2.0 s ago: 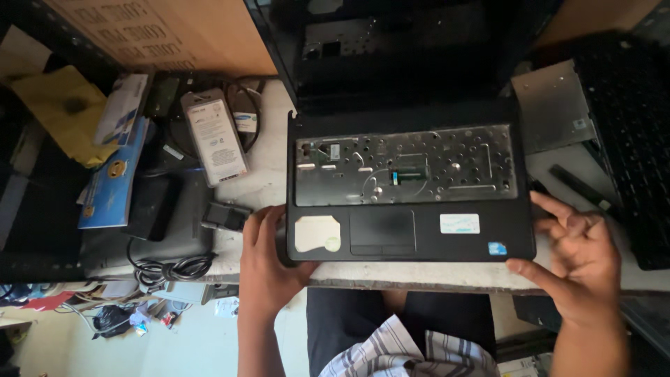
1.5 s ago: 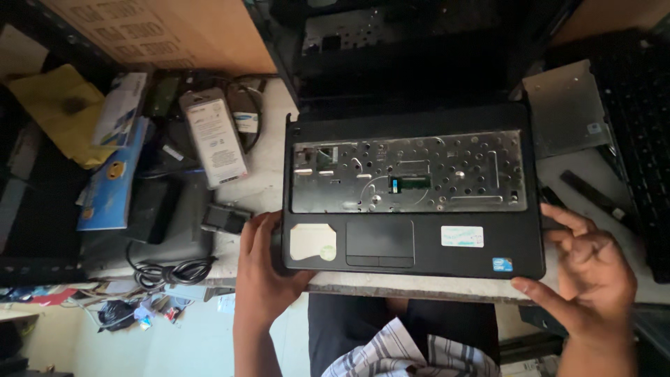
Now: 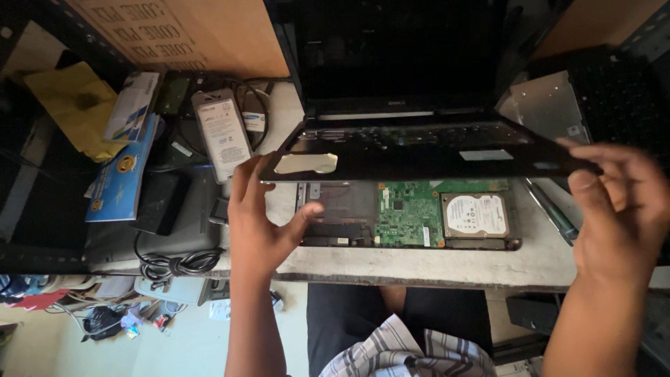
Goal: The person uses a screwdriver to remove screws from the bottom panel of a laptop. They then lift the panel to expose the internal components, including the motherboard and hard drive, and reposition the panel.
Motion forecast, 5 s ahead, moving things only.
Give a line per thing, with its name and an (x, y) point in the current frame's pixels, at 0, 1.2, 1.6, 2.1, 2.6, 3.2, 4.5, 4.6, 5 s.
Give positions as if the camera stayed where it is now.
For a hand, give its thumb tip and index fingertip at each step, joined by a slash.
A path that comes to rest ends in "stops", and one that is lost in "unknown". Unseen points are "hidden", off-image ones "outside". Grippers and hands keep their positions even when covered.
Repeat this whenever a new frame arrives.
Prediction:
black laptop palm rest panel: (419, 145) (419, 135) (418, 136) (416, 136) (422, 133) (422, 131) (420, 133) stops
left hand: (327, 204)/(273, 151) (285, 154)/(295, 135) (279, 161)/(291, 135) (281, 162)/(284, 133) (292, 147)/(287, 129) (296, 142)/(289, 129) (289, 147)/(286, 131) (289, 149)/(285, 131) (288, 154)/(283, 134)
right hand: (572, 176)/(582, 160) (575, 163)/(567, 135) (589, 162)/(579, 148) (586, 158)/(576, 131) (592, 152)/(573, 123) (595, 153)/(571, 124) (603, 149)/(575, 129) (599, 149)/(579, 135) (591, 153)/(570, 130)

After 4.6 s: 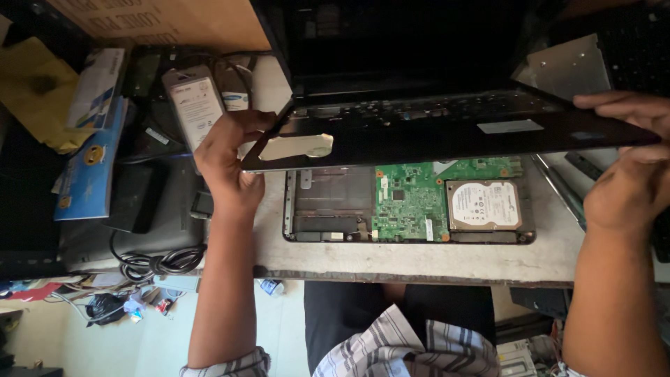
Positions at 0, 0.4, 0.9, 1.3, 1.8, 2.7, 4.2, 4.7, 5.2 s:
left hand: (266, 150)/(265, 120) (265, 156)/(263, 125) (258, 163)/(262, 123) (264, 153)/(265, 122) (265, 151)/(264, 123) (254, 159)/(261, 120) (262, 159)/(262, 126) (260, 158)/(263, 125) (263, 153)/(264, 126)
right hand: (647, 145)/(618, 122) (636, 151)/(607, 115) (634, 162)/(600, 115) (642, 161)/(612, 116) (638, 162)/(608, 117) (632, 158)/(604, 120) (618, 164)/(591, 119) (641, 157)/(591, 121) (625, 166)/(590, 126)

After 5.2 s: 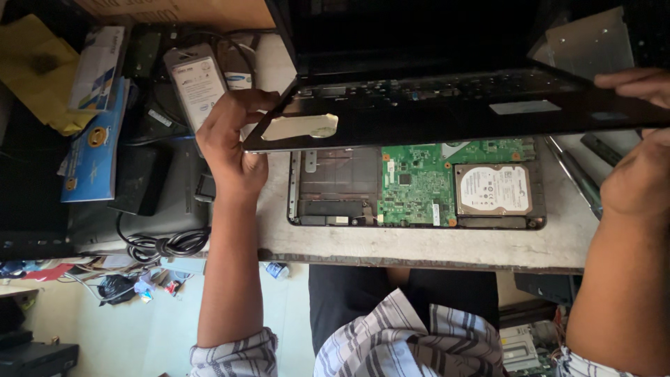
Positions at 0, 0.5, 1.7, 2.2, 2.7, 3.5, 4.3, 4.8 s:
left hand: (266, 133)/(268, 105) (267, 132)/(269, 102) (271, 129)/(274, 96) (276, 136)/(274, 90) (277, 141)/(274, 95) (274, 146)/(273, 93) (276, 133)/(272, 100) (276, 132)/(273, 99)
right hand: (658, 145)/(619, 103) (666, 135)/(627, 102) (667, 136)/(628, 94) outside/(629, 92) (669, 138)/(635, 84) outside/(630, 89) (662, 142)/(625, 93) (657, 139)/(624, 94)

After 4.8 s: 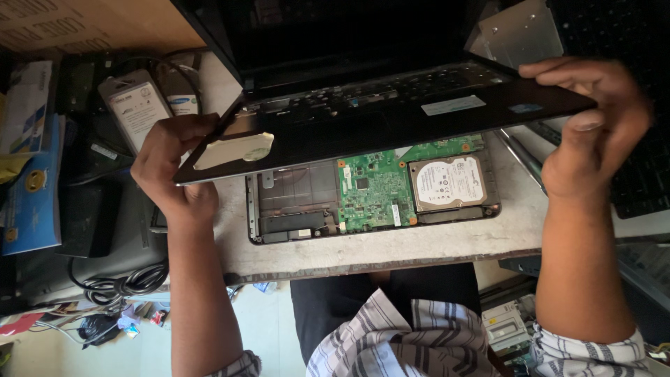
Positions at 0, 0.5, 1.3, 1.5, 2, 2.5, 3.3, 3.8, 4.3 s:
black laptop palm rest panel: (372, 113) (372, 113) (371, 113) (371, 113) (371, 114) (372, 114) (368, 114) (363, 111) (358, 112)
left hand: (207, 163)/(209, 125) (203, 165)/(209, 123) (205, 176)/(208, 123) (203, 176)/(207, 123) (205, 165)/(209, 124) (207, 163)/(208, 128) (190, 152)/(203, 126) (180, 169)/(196, 130) (182, 166)/(198, 132)
right hand: (575, 127)/(547, 82) (577, 128)/(547, 80) (577, 130)/(545, 81) (578, 128)/(545, 81) (575, 130)/(544, 81) (575, 128)/(544, 82) (568, 129)/(549, 83) (587, 104)/(545, 89) (591, 114)/(548, 90)

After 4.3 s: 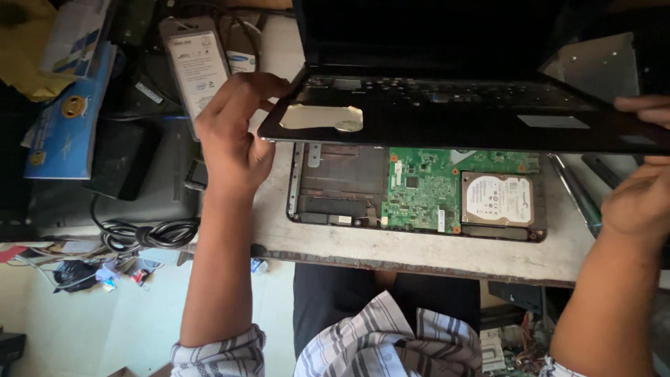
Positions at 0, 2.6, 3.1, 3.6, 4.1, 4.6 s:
black laptop palm rest panel: (454, 107) (447, 107) (448, 107) (458, 106) (470, 106) (470, 108)

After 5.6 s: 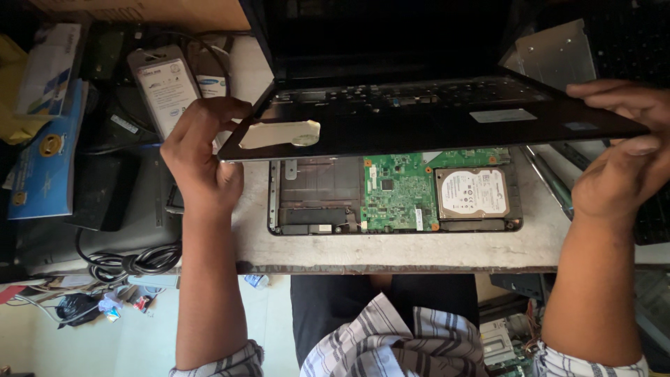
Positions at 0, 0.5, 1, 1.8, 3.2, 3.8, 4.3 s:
black laptop palm rest panel: (415, 112) (415, 114) (424, 112) (429, 113) (397, 166) stops
left hand: (237, 143)/(239, 115) (241, 135)/(242, 110) (248, 146)/(248, 113) (250, 147)/(245, 109) (252, 240)/(258, 202) (274, 228)/(252, 200) (274, 225)/(252, 199)
right hand: (635, 146)/(599, 104) (636, 152)/(600, 105) (637, 146)/(602, 102) (641, 146)/(609, 103) (512, 229)/(528, 193) (494, 197)/(522, 185) (503, 189)/(523, 180)

